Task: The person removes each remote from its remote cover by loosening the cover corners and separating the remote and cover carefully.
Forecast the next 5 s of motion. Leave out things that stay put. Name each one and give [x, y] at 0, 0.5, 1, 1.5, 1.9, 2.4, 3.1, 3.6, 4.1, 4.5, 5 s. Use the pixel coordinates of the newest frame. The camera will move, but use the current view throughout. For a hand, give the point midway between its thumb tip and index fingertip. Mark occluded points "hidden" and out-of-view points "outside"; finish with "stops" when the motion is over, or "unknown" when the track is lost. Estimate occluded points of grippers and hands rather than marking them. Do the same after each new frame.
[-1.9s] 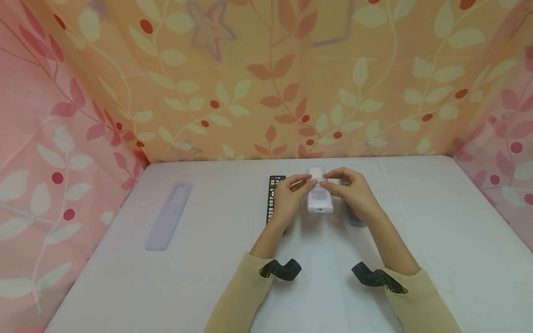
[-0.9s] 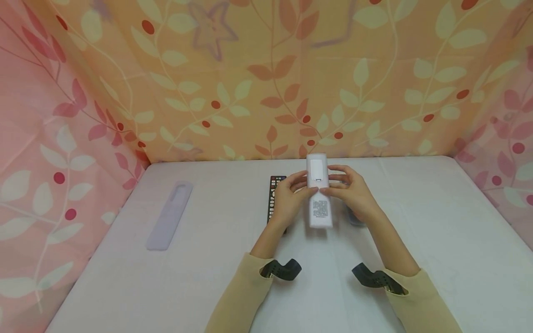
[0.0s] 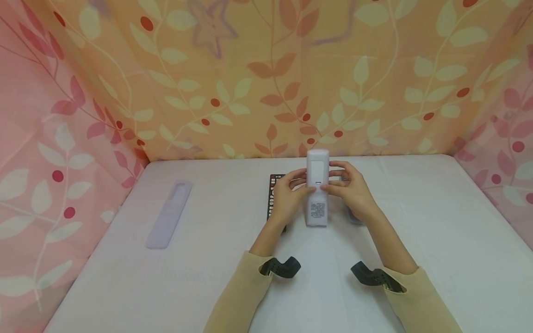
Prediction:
left hand: [310, 179] [311, 178] [311, 172] [311, 168] [311, 165] [310, 163] [309, 162] [308, 161] [305, 160] [301, 160] [298, 162]
right hand: [326, 175] [326, 174] [327, 166] [327, 162] [325, 163] [324, 163] [322, 163] [322, 164] [321, 165] stops

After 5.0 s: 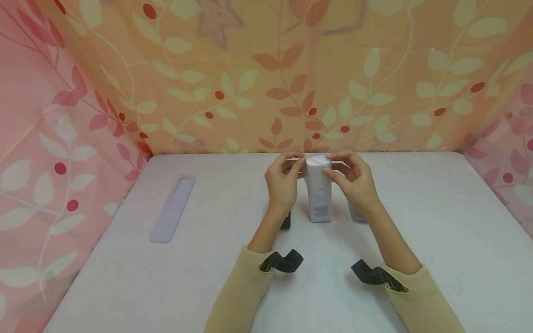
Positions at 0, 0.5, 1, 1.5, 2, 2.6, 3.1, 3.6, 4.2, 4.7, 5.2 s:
left hand: [304, 158] [308, 159] [314, 159] stops
right hand: [327, 165] [327, 165] [328, 164] [325, 162] [332, 163] [337, 161] [337, 157] stops

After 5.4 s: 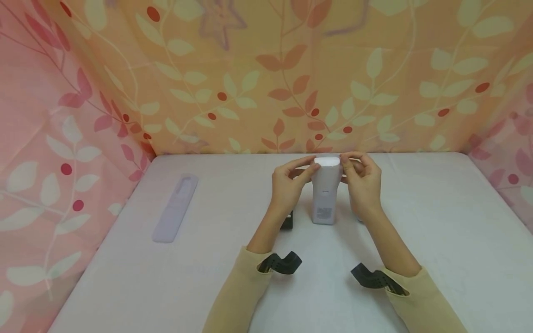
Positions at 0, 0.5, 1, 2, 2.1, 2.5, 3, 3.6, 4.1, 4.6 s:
left hand: [317, 162] [316, 177] [321, 188] [319, 184] [319, 185] [319, 188] [319, 194] [317, 198] [317, 201] [319, 197]
right hand: [341, 157] [343, 160] [341, 170] [335, 186] [336, 188] [335, 192] [335, 198] stops

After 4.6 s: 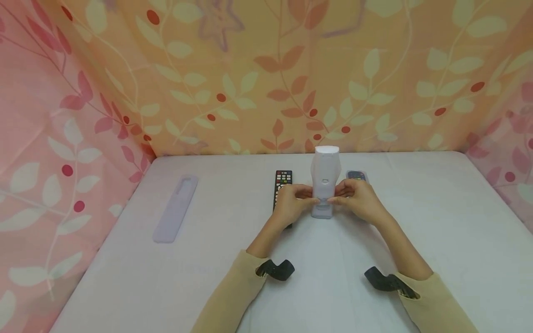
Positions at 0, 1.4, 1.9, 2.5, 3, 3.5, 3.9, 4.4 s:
left hand: [318, 197] [313, 185] [309, 183] [305, 184] [307, 188] [309, 189] [302, 193] [289, 194]
right hand: [332, 199] [333, 190] [338, 183] [348, 173] [347, 173] [348, 175] [351, 173] [354, 172]

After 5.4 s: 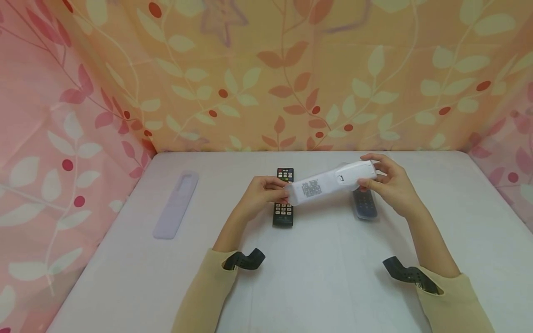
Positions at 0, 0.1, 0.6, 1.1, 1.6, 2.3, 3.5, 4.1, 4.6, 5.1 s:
white remote control: [334, 182] [335, 182] [337, 181] [339, 179] [338, 180] [338, 180] [341, 179] [343, 178] stops
right hand: [359, 171] [360, 171] [362, 171] [365, 170] [363, 169] [363, 170] [367, 169] [369, 168] stops

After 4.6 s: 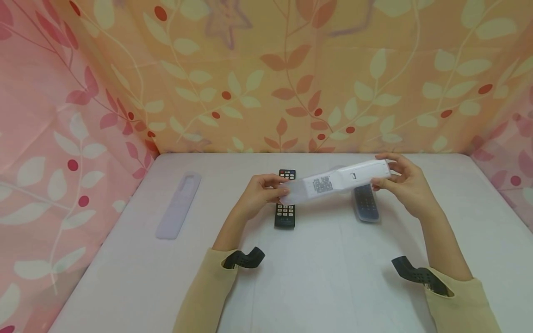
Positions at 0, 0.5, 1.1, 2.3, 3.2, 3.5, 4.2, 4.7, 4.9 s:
white remote control: [346, 179] [348, 178] [350, 177] [353, 176] stops
right hand: [373, 170] [375, 169] [377, 169] [380, 168] [384, 165] [386, 165] [385, 165] stops

